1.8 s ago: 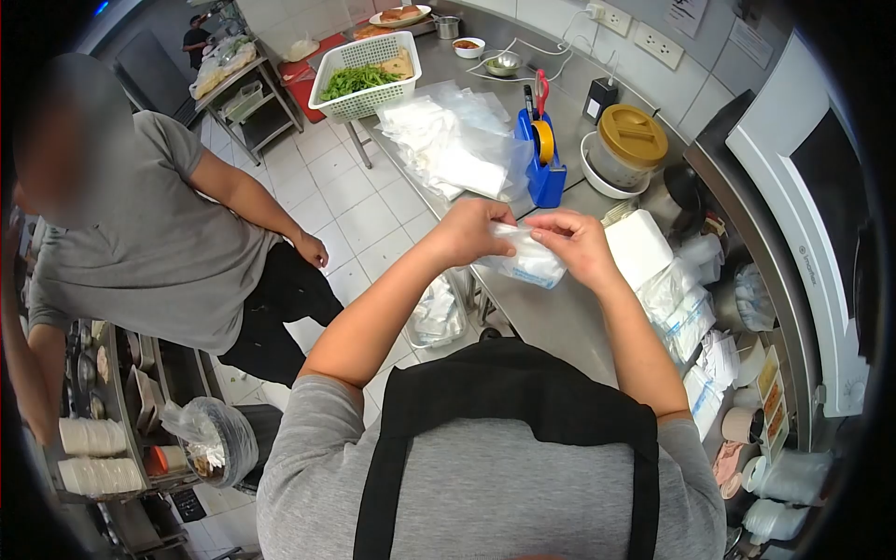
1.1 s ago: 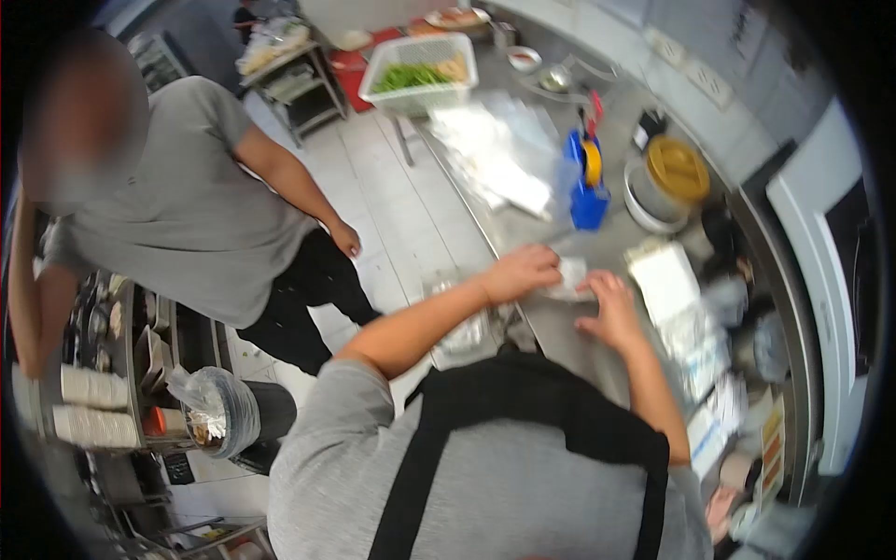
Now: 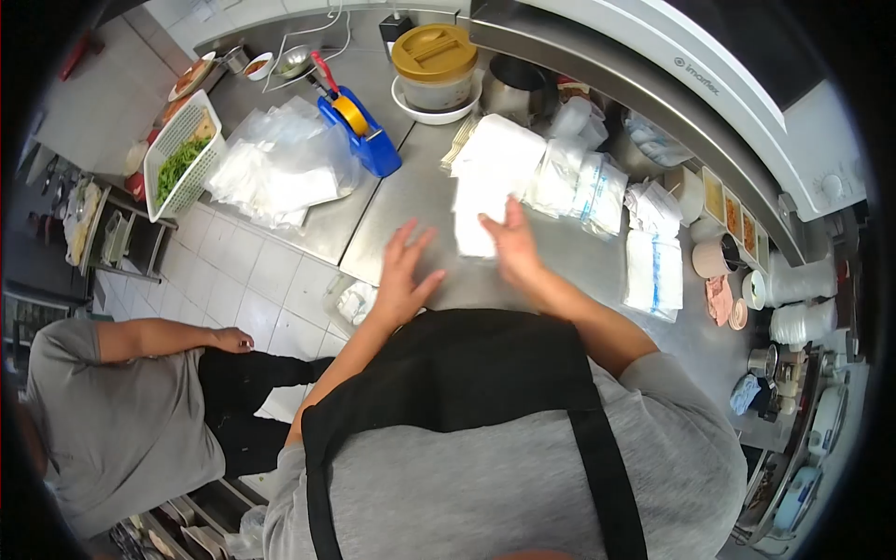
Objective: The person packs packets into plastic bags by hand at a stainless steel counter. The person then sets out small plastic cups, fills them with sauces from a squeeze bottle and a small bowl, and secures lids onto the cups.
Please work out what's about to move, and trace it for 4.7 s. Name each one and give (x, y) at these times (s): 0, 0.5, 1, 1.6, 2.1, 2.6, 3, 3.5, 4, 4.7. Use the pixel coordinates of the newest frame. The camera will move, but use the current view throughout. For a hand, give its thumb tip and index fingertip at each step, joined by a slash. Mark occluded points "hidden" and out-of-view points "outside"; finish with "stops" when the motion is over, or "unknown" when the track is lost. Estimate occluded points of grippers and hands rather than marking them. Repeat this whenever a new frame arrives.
clear plastic bag with white packet: (479, 217) (602, 178) (602, 191) stops
clear plastic bag with white packet: (305, 183) (305, 183) (305, 183) (357, 201) (355, 240) (323, 286) (320, 282) (331, 269) (390, 247) (418, 209)
left hand: (439, 274)/(431, 235) (421, 270)/(410, 240) (293, 173)/(278, 134) (299, 218)/(296, 203) (282, 283)/(273, 283) (257, 322)/(250, 319) (257, 330)/(250, 329) (271, 322)/(267, 325) (352, 242)/(324, 217) (344, 196)/(342, 188)
right hand: (481, 213)/(498, 187) (597, 191)/(626, 170) (510, 224)/(506, 216) (330, 209)/(289, 160) (393, 155)/(390, 145) (352, 158)/(342, 155) (345, 225)/(335, 224) (384, 131)/(374, 129) (413, 230)/(394, 208) (502, 196)/(499, 192)

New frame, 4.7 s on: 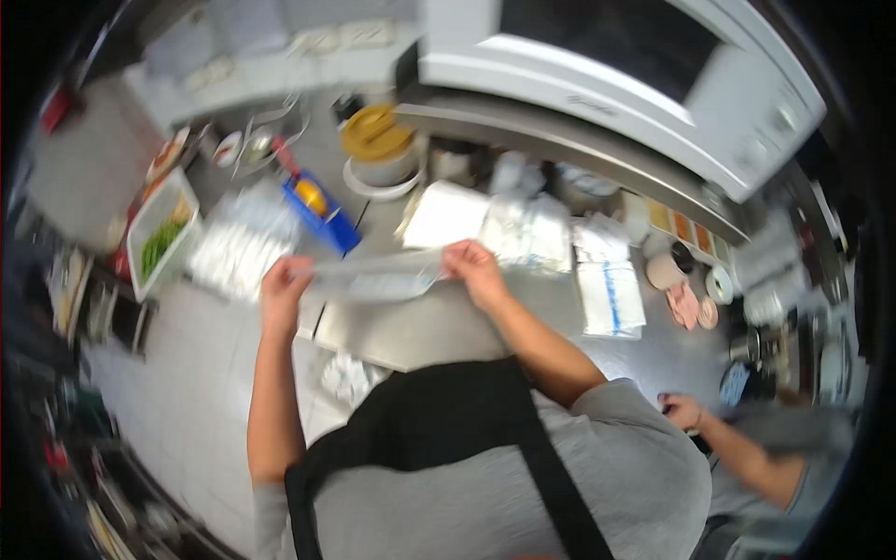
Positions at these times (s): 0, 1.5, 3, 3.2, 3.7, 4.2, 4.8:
clear plastic bag with white packet: (378, 279) (385, 311) (374, 305) (386, 298) stops
left hand: (310, 272)/(307, 265) (322, 330)/(321, 334) (351, 318)/(352, 316) (374, 312)/(372, 306) (379, 301)/(378, 295) (383, 315)/(383, 310) (394, 334)/(400, 323)
right hand: (448, 256)/(445, 253) (432, 284)/(440, 288) (392, 268)/(400, 259) (398, 295)/(399, 276) (387, 285)/(378, 267) (396, 295)/(387, 283) (441, 301)/(425, 306)

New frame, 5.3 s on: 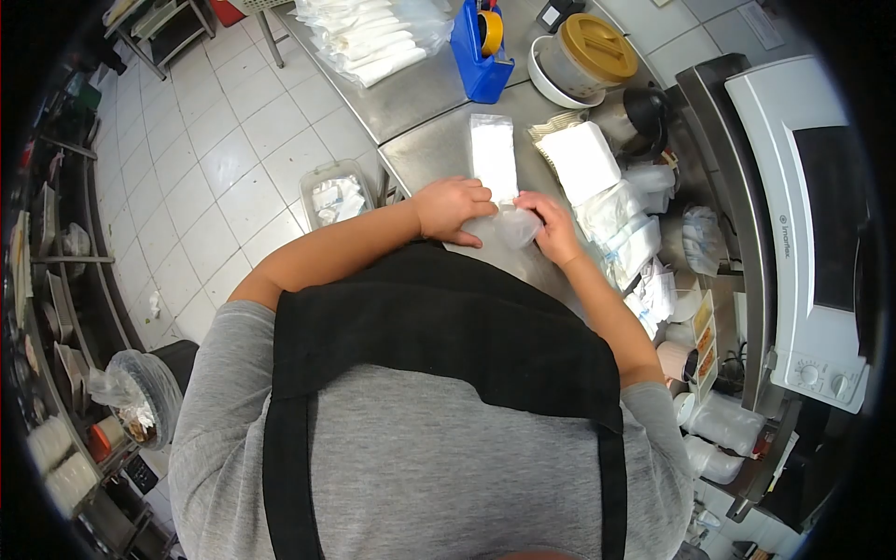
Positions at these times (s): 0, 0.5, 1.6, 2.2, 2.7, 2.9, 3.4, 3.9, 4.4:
clear plastic bag with white packet: (494, 168) (501, 169) (504, 166) (502, 168) (506, 170) (506, 172) (515, 171) (508, 169) (448, 99)
left hand: (476, 241)/(494, 213) (479, 227)/(489, 205) (475, 213)/(492, 202) (480, 227)/(490, 211) (465, 219)/(489, 209) (468, 220)/(487, 209) (491, 186)/(483, 180) (491, 176)/(481, 156) (449, 110)/(439, 92)
right hand: (529, 217)/(522, 207) (510, 233)/(508, 222) (512, 229)/(504, 212) (511, 235)/(506, 219) (503, 235)/(501, 223) (506, 231)/(507, 220) (510, 191)/(520, 201) (513, 168)/(520, 175) (514, 52)/(508, 69)

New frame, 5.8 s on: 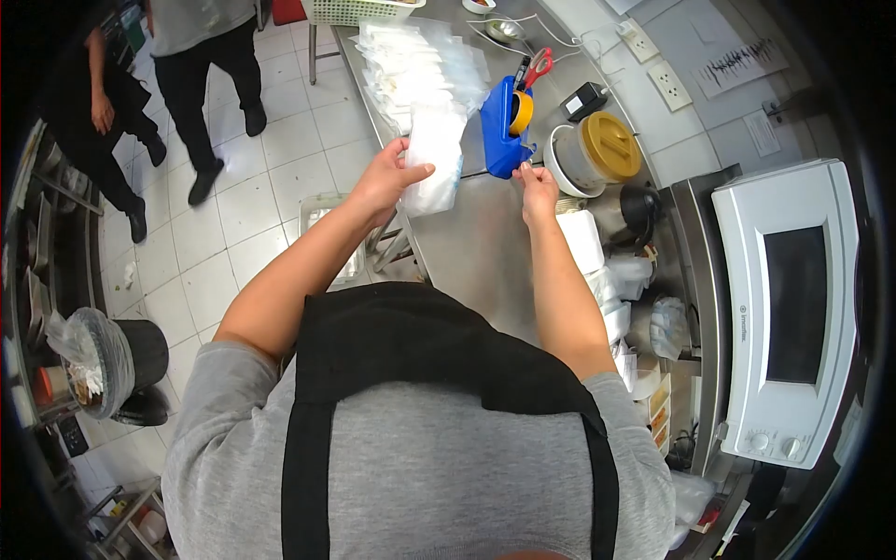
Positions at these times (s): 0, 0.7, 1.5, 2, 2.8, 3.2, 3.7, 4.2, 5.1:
clear plastic bag with white packet: (434, 161) (452, 154) (473, 168) (484, 187) (607, 303) stops
left hand: (433, 169)/(426, 147) (456, 162)/(452, 141) (482, 182)/(477, 158) (490, 221)/(498, 198) (489, 259)/(522, 227) (488, 261)/(517, 230) (482, 258)/(505, 224) (474, 251)/(477, 215) (477, 256)/(484, 232)
right hand: (523, 161)/(524, 171) (505, 209)/(525, 212) (506, 203)/(520, 193) (501, 235)/(504, 241) (604, 330)/(619, 325) (552, 398)/(559, 393) (557, 393)/(562, 390) (546, 391)/(552, 388) (552, 399)/(557, 393)

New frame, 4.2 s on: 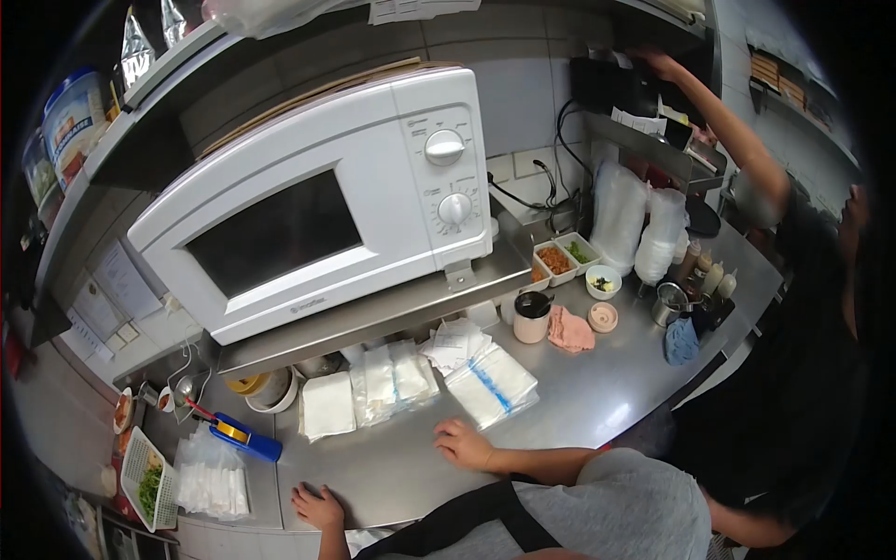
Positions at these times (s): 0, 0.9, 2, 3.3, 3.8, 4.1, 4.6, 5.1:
left hand: (324, 491)/(297, 485) (327, 491)/(309, 483) (325, 491)/(307, 484) (331, 492)/(315, 489) (346, 494)/(317, 489) (348, 494)/(318, 489) (350, 500)/(325, 498) (407, 489)/(384, 490)
right hand: (443, 449)/(439, 445) (446, 449)/(441, 444) (464, 457)/(459, 455) (500, 466)/(495, 463) (584, 414)/(587, 403) (584, 416)/(585, 402) (576, 440)/(571, 429) (591, 438)/(583, 434)

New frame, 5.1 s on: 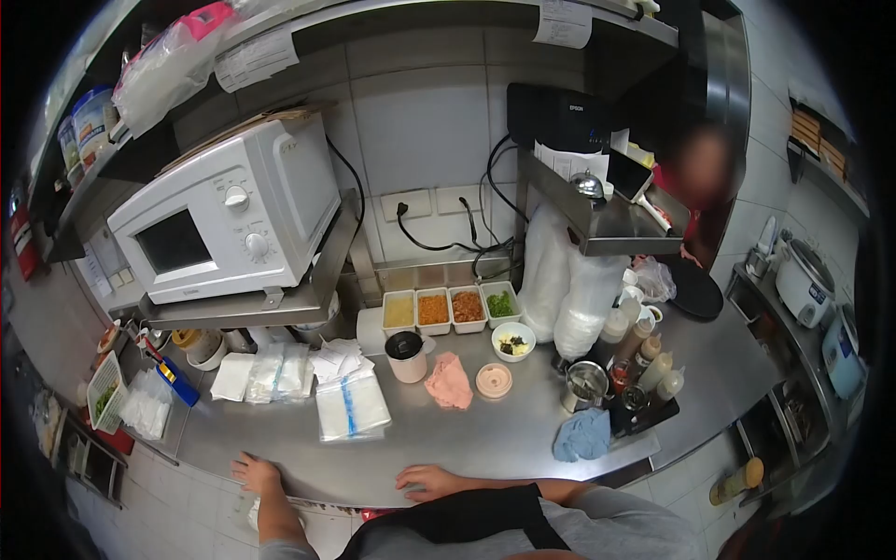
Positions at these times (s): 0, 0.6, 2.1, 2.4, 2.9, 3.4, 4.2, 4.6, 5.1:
left hand: (255, 462)/(240, 454) (284, 464)/(266, 452) (281, 462)/(267, 452) (281, 462)/(267, 452) (282, 463)/(266, 452) (280, 462)/(266, 452) (283, 460)/(268, 454) (307, 462)/(278, 448) (315, 493)/(291, 476)
right hand: (409, 495)/(400, 487) (414, 488)/(406, 486) (413, 486)/(406, 484) (413, 487)/(406, 484) (413, 487)/(405, 484) (413, 487)/(405, 484) (415, 484)/(410, 480) (449, 497)/(445, 492) outside

